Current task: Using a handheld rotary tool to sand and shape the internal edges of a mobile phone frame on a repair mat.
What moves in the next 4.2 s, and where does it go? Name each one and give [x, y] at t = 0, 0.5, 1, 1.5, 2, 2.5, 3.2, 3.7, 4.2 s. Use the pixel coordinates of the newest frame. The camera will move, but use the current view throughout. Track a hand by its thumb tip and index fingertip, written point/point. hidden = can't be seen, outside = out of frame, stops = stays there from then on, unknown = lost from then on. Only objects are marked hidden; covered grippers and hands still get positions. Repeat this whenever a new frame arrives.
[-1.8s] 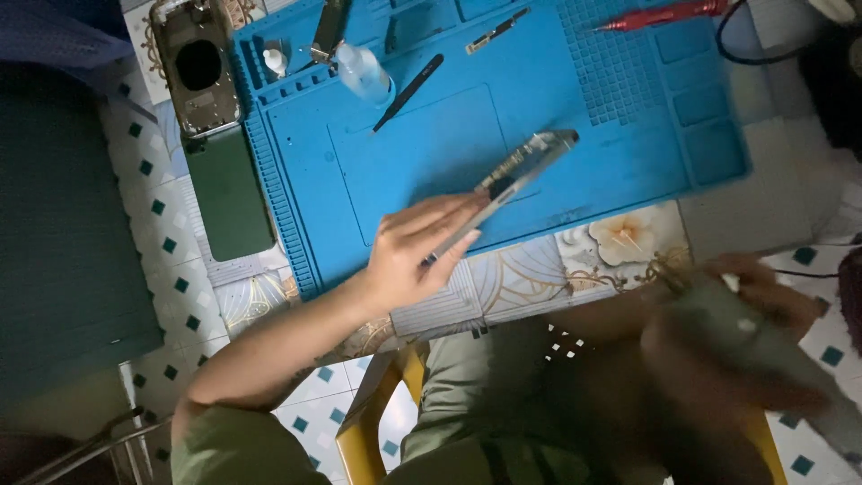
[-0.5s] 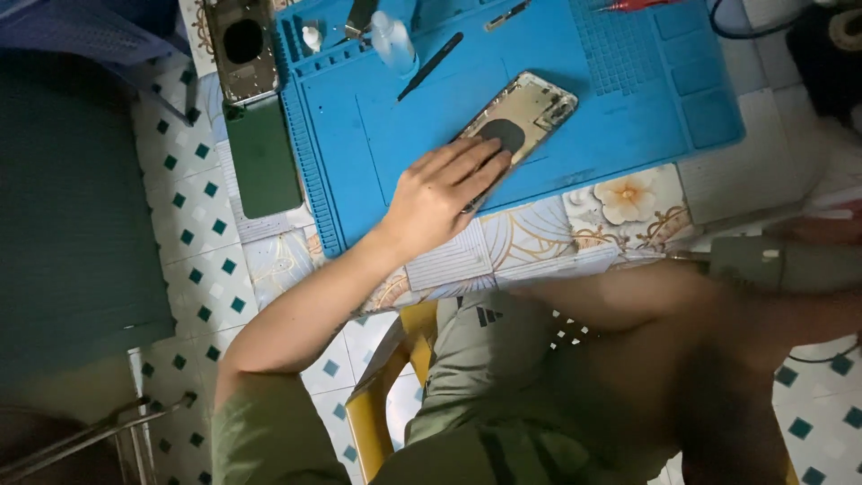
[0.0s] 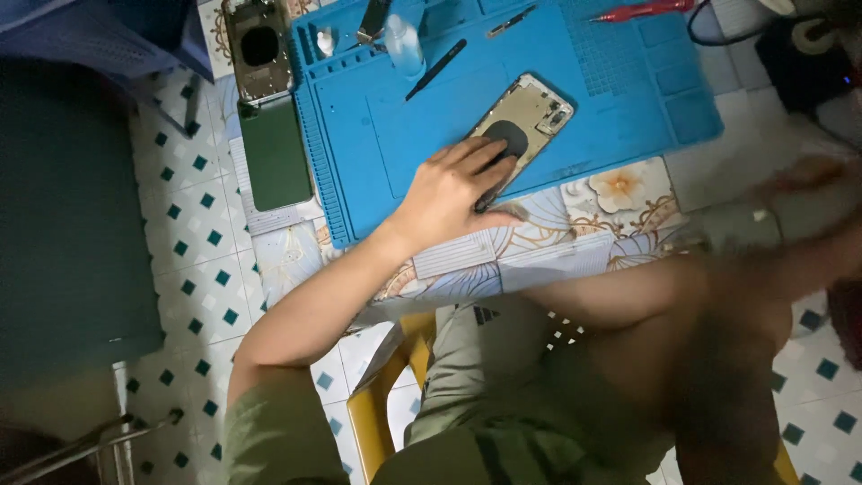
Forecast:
gray corded rotary tool: [765, 220] [726, 161] [682, 95] [521, 180] [550, 207] [558, 212] [551, 216] [544, 216] [534, 239]
left hand: [519, 225]/[513, 162] [506, 190]/[502, 149] [532, 201]/[539, 193] [499, 163]/[543, 162] [558, 163]/[578, 135] [580, 175]/[597, 153] [563, 169]/[583, 153] [570, 172]/[585, 158] [587, 194]/[581, 197]

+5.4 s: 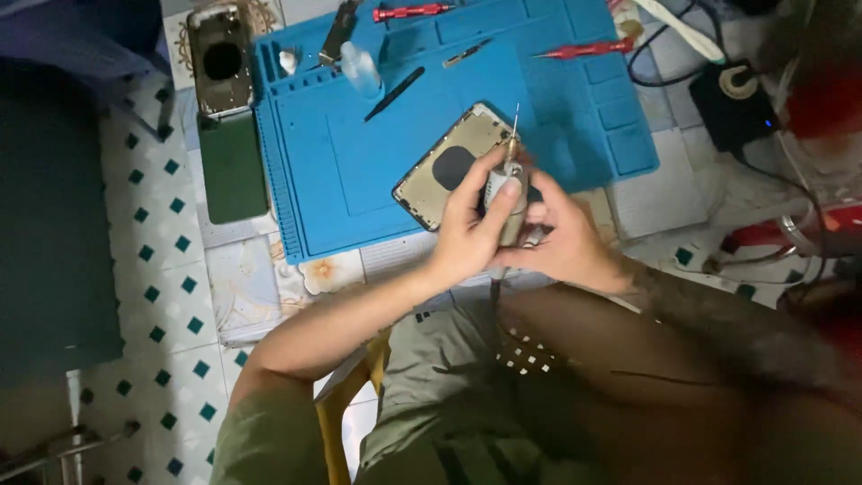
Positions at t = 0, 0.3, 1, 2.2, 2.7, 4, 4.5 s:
gray corded rotary tool: [504, 216] [505, 234] [513, 238] [413, 206] [419, 208] [422, 216] [422, 219]
left hand: [511, 184]/[513, 148] [495, 180]/[527, 175] [529, 192]/[548, 183] [415, 151]/[432, 151] [411, 156]/[436, 151] [425, 164]/[450, 173] [424, 164]/[446, 174]
right hand: [495, 258]/[520, 165] [559, 173]/[550, 159] [532, 177]/[535, 184] [423, 149]/[411, 148] [429, 144]/[416, 143] [433, 172]/[423, 166] [434, 171]/[430, 160]

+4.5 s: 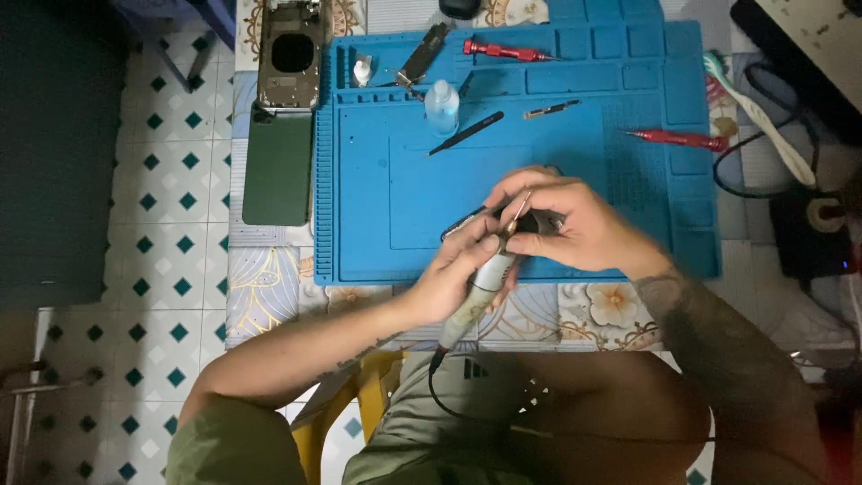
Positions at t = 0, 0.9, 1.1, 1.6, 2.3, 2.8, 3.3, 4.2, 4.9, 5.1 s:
left hand: [496, 237]/[515, 249] [497, 237]/[516, 248] [496, 236]/[518, 245] [498, 238]/[515, 249] [501, 244]/[518, 256] [496, 241]/[512, 253] [493, 236]/[516, 238] [498, 240]/[505, 248] [488, 230]/[514, 231] [484, 229]/[518, 227]
right hand: [504, 244]/[500, 230] [506, 243]/[503, 230] [507, 244]/[504, 229] [506, 235]/[492, 226] [502, 237]/[496, 233] [505, 233]/[495, 230] [503, 224]/[490, 223] [502, 222]/[488, 235] [500, 214]/[475, 197] [502, 216]/[479, 198]

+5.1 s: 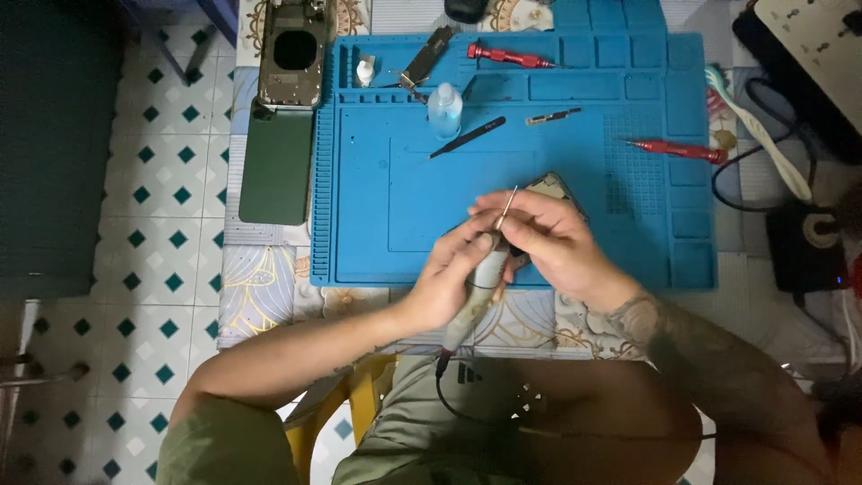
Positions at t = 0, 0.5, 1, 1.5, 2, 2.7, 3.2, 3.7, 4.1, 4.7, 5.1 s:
left hand: [484, 234]/[518, 233] [491, 241]/[513, 250] [493, 234]/[498, 251] [502, 240]/[512, 253] [499, 245]/[508, 259] [499, 245]/[505, 260] [501, 248]/[512, 263] stops
right hand: [502, 221]/[479, 202] [498, 231]/[481, 202] [494, 220]/[481, 200] [509, 204]/[496, 186] [505, 213]/[499, 214] [523, 194]/[515, 204] [526, 190]/[520, 201] [512, 211]/[511, 221] [539, 186]/[519, 185] [512, 234]/[486, 225] [504, 229]/[488, 234]

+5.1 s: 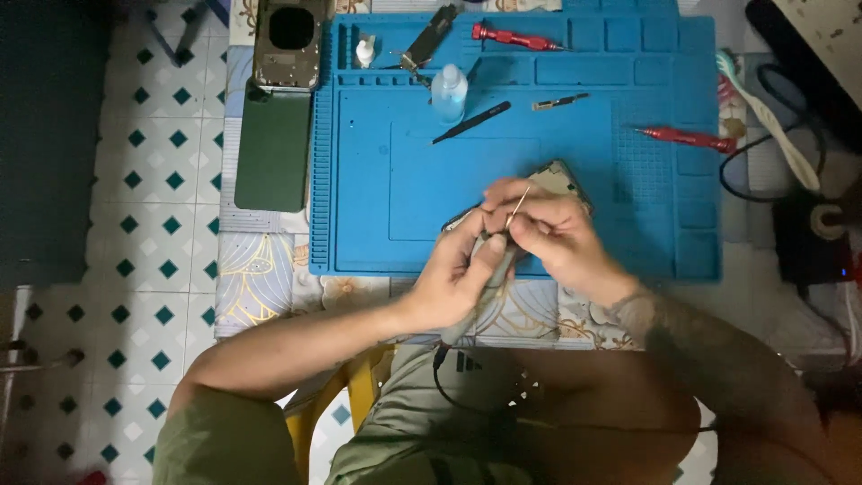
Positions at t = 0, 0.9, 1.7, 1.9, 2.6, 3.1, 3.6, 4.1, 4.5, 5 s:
phone housing with patterned back: [516, 220] [516, 220] [516, 220] [516, 220] [520, 219] [547, 224] [545, 230] [542, 245] [552, 243] [553, 245]
gray corded rotary tool: [481, 286] [483, 285] [500, 285] [533, 303] [746, 309] [717, 393] outside [668, 372] [653, 378] [656, 375]
left hand: [505, 237]/[514, 258] [502, 237]/[522, 259] [502, 230]/[533, 224] [536, 245]/[555, 229] [500, 278]/[478, 202] [513, 241]/[516, 201] [512, 237]/[507, 226] [506, 251]/[513, 248] [504, 254]/[524, 238] [511, 254]/[526, 237]
right hand: [510, 219]/[492, 224] [509, 227]/[476, 230] [507, 271]/[537, 222] [485, 323]/[571, 265] [780, 327]/[779, 290] [681, 397]/[727, 402] outside [619, 356]/[688, 353] [625, 370]/[673, 362] [626, 365]/[677, 354]

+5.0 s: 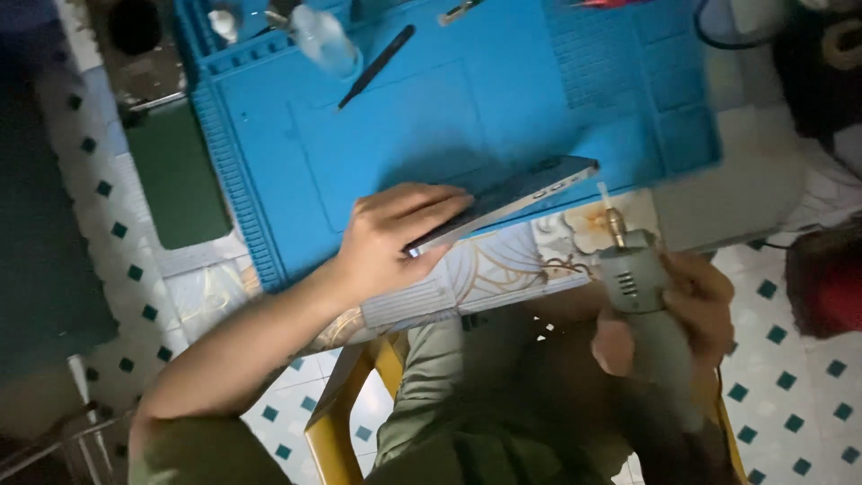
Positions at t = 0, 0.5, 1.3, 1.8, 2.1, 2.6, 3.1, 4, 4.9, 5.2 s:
phone housing with patterned back: [502, 205] [463, 167] [453, 171] [481, 178] [496, 208] [499, 219] [497, 225] [494, 211] stops
gray corded rotary tool: [652, 330] [652, 328] outside [697, 433] [693, 339] [635, 347] [618, 347] [589, 361] [580, 355] [578, 352]
left hand: [454, 234]/[469, 205] [400, 192]/[440, 175] [428, 194]/[386, 118] [419, 251]/[453, 179] [442, 240]/[443, 217] [460, 250]/[471, 216] [453, 256]/[468, 240] [449, 253]/[466, 226] stops
right hand: [615, 326]/[673, 298] [609, 308]/[668, 295] outside [640, 419]/[674, 420] [634, 277]/[649, 314] [569, 332]/[630, 325] [620, 293]/[579, 327] [581, 334]/[580, 337] [551, 344]/[573, 324] [553, 345]/[568, 322]

